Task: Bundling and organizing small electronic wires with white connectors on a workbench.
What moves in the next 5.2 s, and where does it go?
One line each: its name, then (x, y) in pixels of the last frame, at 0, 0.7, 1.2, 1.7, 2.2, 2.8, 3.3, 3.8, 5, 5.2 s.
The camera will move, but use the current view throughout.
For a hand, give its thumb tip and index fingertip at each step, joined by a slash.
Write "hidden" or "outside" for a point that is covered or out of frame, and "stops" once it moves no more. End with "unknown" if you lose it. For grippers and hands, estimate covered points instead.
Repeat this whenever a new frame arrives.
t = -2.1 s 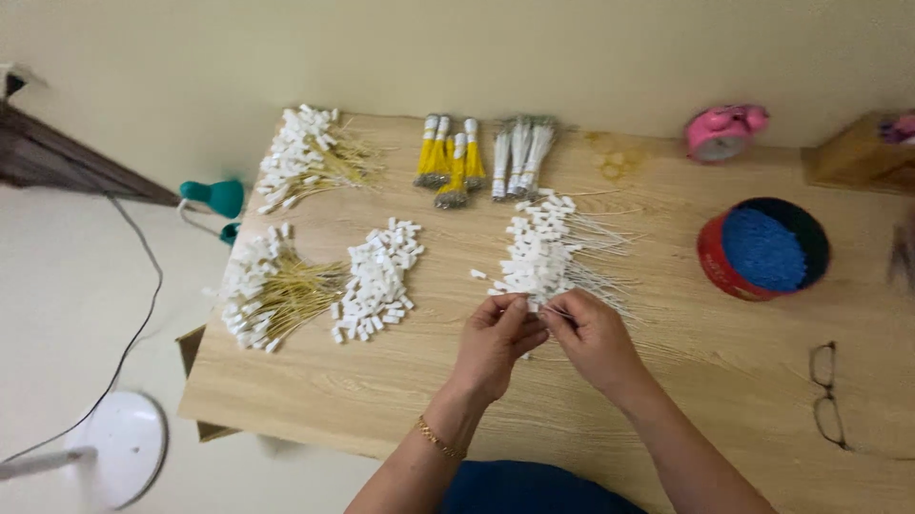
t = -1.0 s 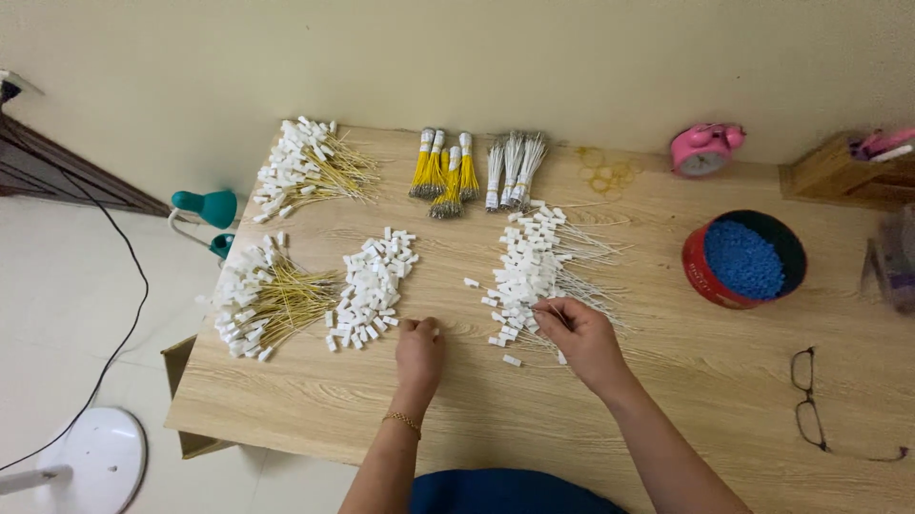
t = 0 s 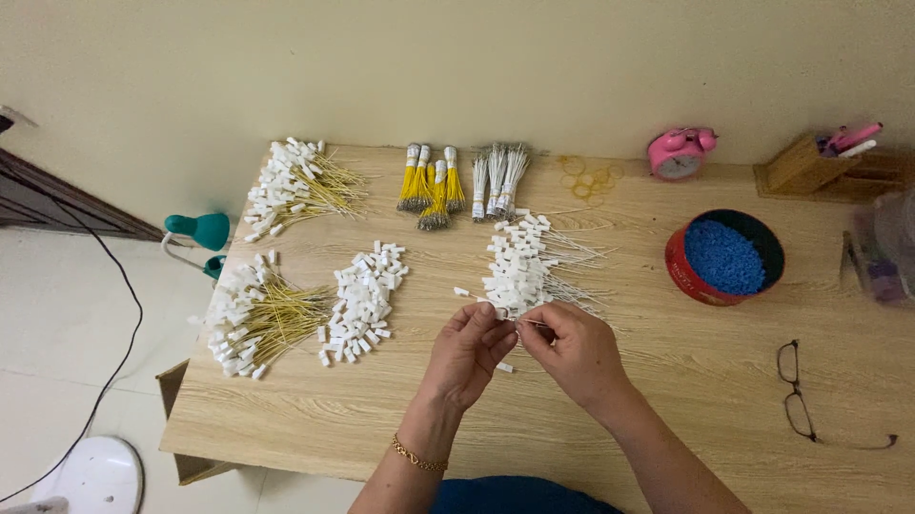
small white connector: (502, 314) (506, 317) (508, 327) (523, 335) hidden hidden hidden hidden hidden hidden
thin white wire: hidden hidden hidden hidden (532, 331) (525, 329) (504, 337) (509, 335) (519, 338) (519, 353)
small white connector: hidden hidden hidden hidden (434, 360) (443, 356) (487, 330) (489, 326) (503, 334) (504, 350)
left hand: (482, 307)/(489, 311) (487, 311)/(491, 313) (496, 324)/(499, 329) (394, 345)/(381, 338) (429, 351)/(417, 339) (444, 359)/(439, 351) (473, 328)/(481, 317) (476, 328)/(483, 314) (492, 336)/(496, 325) (496, 351)/(497, 341)
right hand: (522, 328)/(526, 325) (519, 326)/(523, 319) (517, 334)/(520, 335) (536, 339)/(532, 332) (533, 330)/(534, 330) (516, 336)/(518, 333) (505, 343)/(515, 340) (512, 342)/(522, 339) (520, 344)/(524, 341) (519, 358)/(523, 355)

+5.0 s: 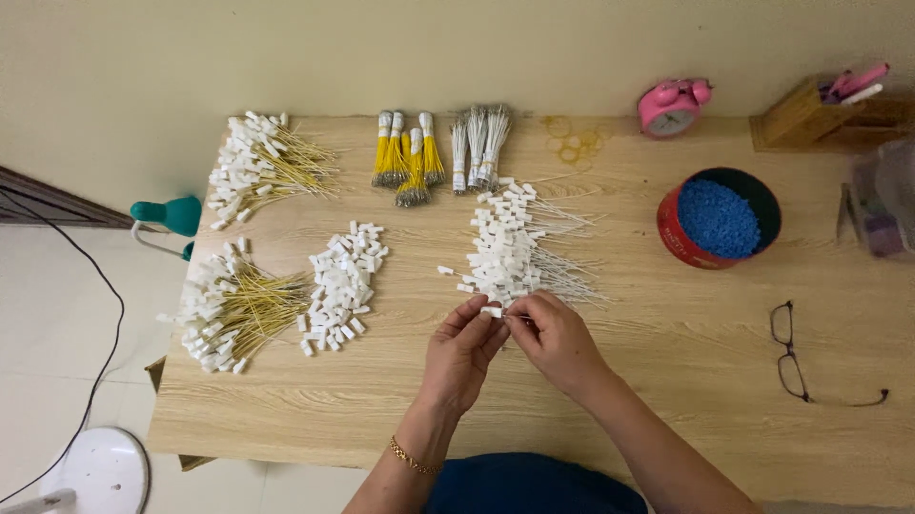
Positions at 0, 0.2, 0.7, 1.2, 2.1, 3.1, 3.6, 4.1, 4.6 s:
bundle of yellow wires: (430, 150) (430, 150) (430, 150) (430, 150) (430, 150) (419, 152) (426, 164) (424, 169) (482, 299)
white paper wrapper: (426, 124) (426, 124) (426, 124) (426, 124) (426, 124) (414, 125) (426, 123) (410, 114) (487, 241)
thin white wire: (509, 314) (510, 329) (518, 349) (515, 340) hidden hidden hidden hidden hidden
small white connector: (492, 311) (494, 327) (494, 346) (490, 340) hidden hidden hidden hidden hidden
left hand: (481, 313)/(485, 301) (485, 328)/(487, 317) (496, 348)/(494, 342) (491, 340)/(490, 333) (369, 253)/(368, 242) (418, 148)/(406, 151) (432, 139)/(414, 143) (412, 135)/(427, 146) (485, 270)/(498, 242)
right hand: (510, 322)/(514, 318) (510, 335)/(514, 331) (539, 319)/(527, 317) (542, 292)/(540, 291) (507, 335)/(519, 278) (539, 341)/(541, 325) (534, 318)/(536, 303) (532, 248)/(533, 235) (502, 264)/(505, 256)

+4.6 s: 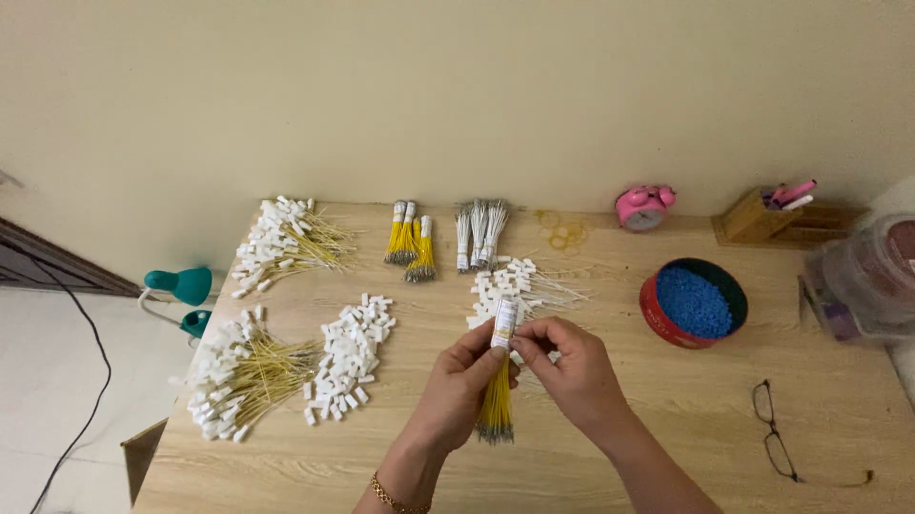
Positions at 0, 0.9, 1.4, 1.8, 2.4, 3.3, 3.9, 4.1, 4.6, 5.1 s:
bundle of yellow wires: (499, 376) (491, 352) (490, 380) (482, 379) (480, 380) (525, 351) (526, 406) (532, 421) (550, 478) (559, 447)
white paper wrapper: (505, 324) (504, 329) (502, 329) (487, 331) (478, 333) (537, 317) (535, 358) (544, 375) (602, 410) outside
thin rubber band: (505, 337) (514, 336) (508, 346) (519, 341) (543, 331) hidden hidden hidden hidden hidden
left hand: (500, 350)/(511, 325) (495, 352)/(492, 321) (498, 351)/(504, 333) (488, 356)/(499, 344) (474, 356)/(490, 355) (531, 356)/(515, 316) (525, 403)/(560, 403) (538, 421)/(564, 418) (534, 475)/(571, 494) (561, 464)/(555, 433)
right hand: (517, 344)/(519, 337) (526, 357)/(535, 354) (519, 359)/(518, 349) (531, 339)/(528, 349) (541, 328)/(546, 336) (523, 333)/(521, 324) (614, 367)/(597, 362) (607, 387)/(596, 359) (616, 418)/(601, 405) outside

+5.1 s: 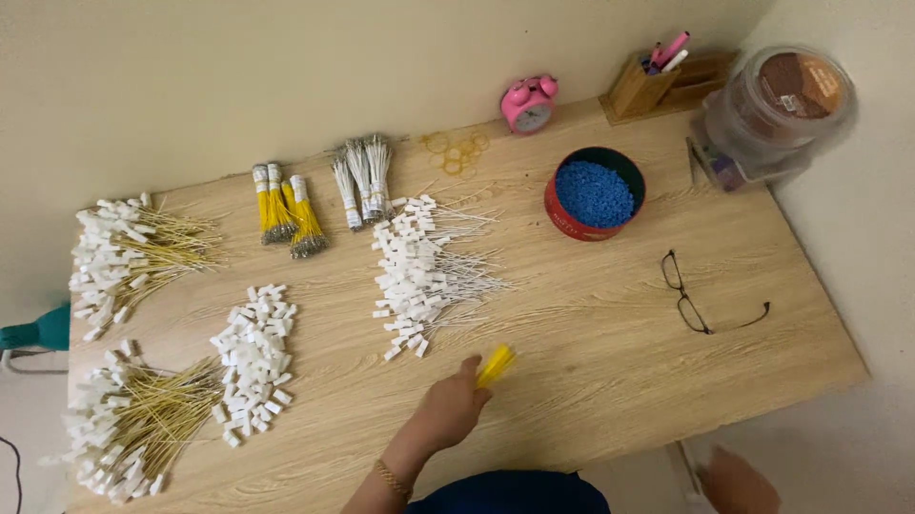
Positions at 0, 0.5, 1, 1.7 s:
bundle of yellow wires: (486, 376) (499, 394) (571, 307) (569, 306)
left hand: (491, 391)/(481, 362) (516, 401)/(474, 341) (381, 359)/(371, 334) (395, 361)/(389, 355)
right hand: (695, 472)/(697, 456) (519, 387)/(516, 378) (579, 321)/(594, 312) (561, 319)/(562, 290)

